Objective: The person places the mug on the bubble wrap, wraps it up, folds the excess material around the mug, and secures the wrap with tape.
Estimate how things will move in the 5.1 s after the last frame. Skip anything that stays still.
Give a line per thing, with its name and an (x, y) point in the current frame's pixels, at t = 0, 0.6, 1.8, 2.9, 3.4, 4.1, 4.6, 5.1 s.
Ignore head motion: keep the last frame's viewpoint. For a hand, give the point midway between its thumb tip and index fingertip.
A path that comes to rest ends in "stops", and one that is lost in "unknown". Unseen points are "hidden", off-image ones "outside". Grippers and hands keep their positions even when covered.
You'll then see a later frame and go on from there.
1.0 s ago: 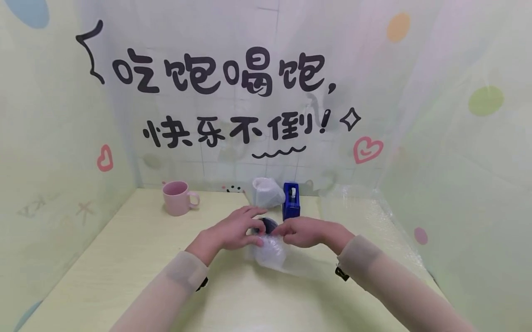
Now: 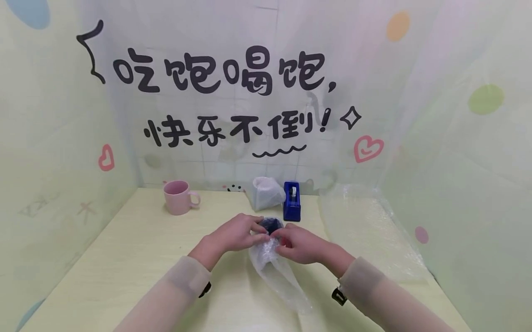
right hand: (267, 245) (286, 293) (267, 220) (265, 243) (263, 244) (259, 246) (260, 246) (263, 235)

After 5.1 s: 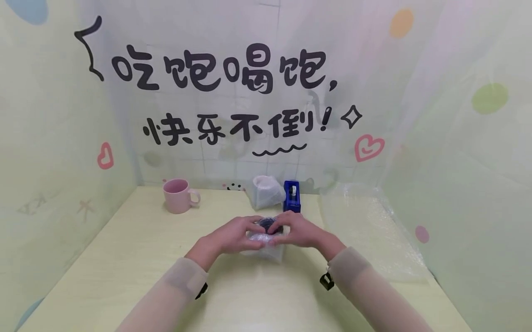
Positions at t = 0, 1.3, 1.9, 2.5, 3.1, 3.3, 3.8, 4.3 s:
right hand: (263, 234) (286, 198) (285, 194) (281, 207) (290, 218) (292, 221) (281, 243) (288, 239)

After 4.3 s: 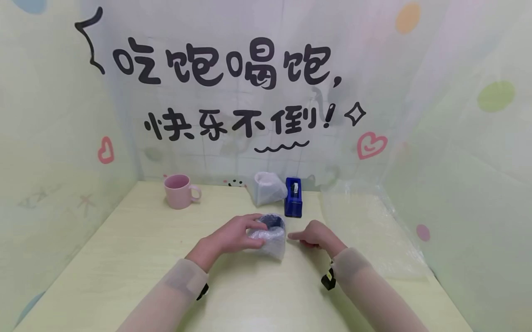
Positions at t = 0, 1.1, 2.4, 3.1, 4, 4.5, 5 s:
piece of clear tape: hidden (293, 210) (271, 212) (271, 214) (270, 219) hidden hidden
right hand: (289, 236) (286, 215) (263, 204) (261, 205) (263, 208) (261, 218) (261, 217)

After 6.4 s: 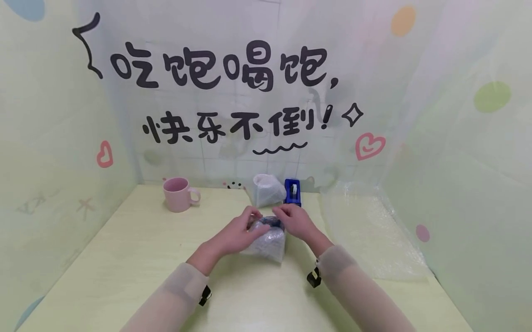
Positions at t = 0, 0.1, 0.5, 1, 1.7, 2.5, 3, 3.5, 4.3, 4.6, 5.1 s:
dark blue mug in bubble wrap: (268, 240) (266, 238) (263, 237) (262, 237) (260, 235) (240, 204) (236, 193) stops
left hand: (258, 222) (255, 215) (254, 209) (242, 210) (234, 226) (223, 209) (226, 203) (237, 209) (239, 213) (236, 226) (224, 240)
right hand: (269, 214) (273, 210) (260, 252) (263, 250) (265, 240) (244, 210) (238, 200) (243, 201) (273, 203) (302, 205) (338, 230)

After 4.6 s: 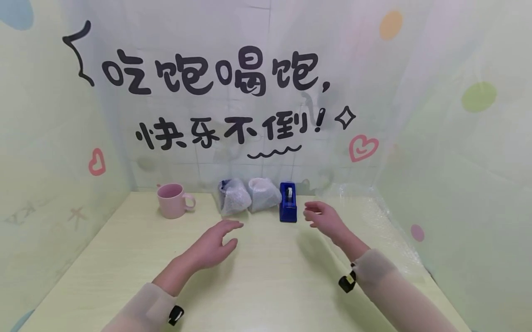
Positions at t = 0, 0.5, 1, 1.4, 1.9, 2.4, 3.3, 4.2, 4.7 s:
clear bubble wrap sheet: (368, 232) (368, 232) (367, 233) (371, 220) (345, 192) (281, 223) (257, 269) stops
left hand: (231, 231) (219, 245) (219, 245) (216, 246) (206, 236) (186, 218) (206, 270) (204, 275) (205, 247)
right hand: (297, 208) (334, 232) (330, 241) (338, 234) (324, 225) (291, 269) (295, 271) (292, 263) (292, 263)

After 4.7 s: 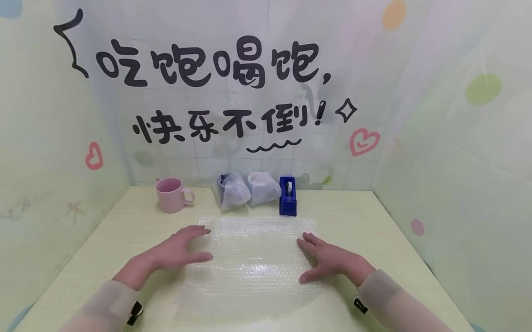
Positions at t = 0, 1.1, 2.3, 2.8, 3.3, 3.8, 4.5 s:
pink mug: (171, 195) (171, 194) (184, 194) (247, 221) (261, 238) stops
left hand: (203, 242) (158, 188) (178, 189) (239, 217) (254, 231) (254, 236) (259, 235)

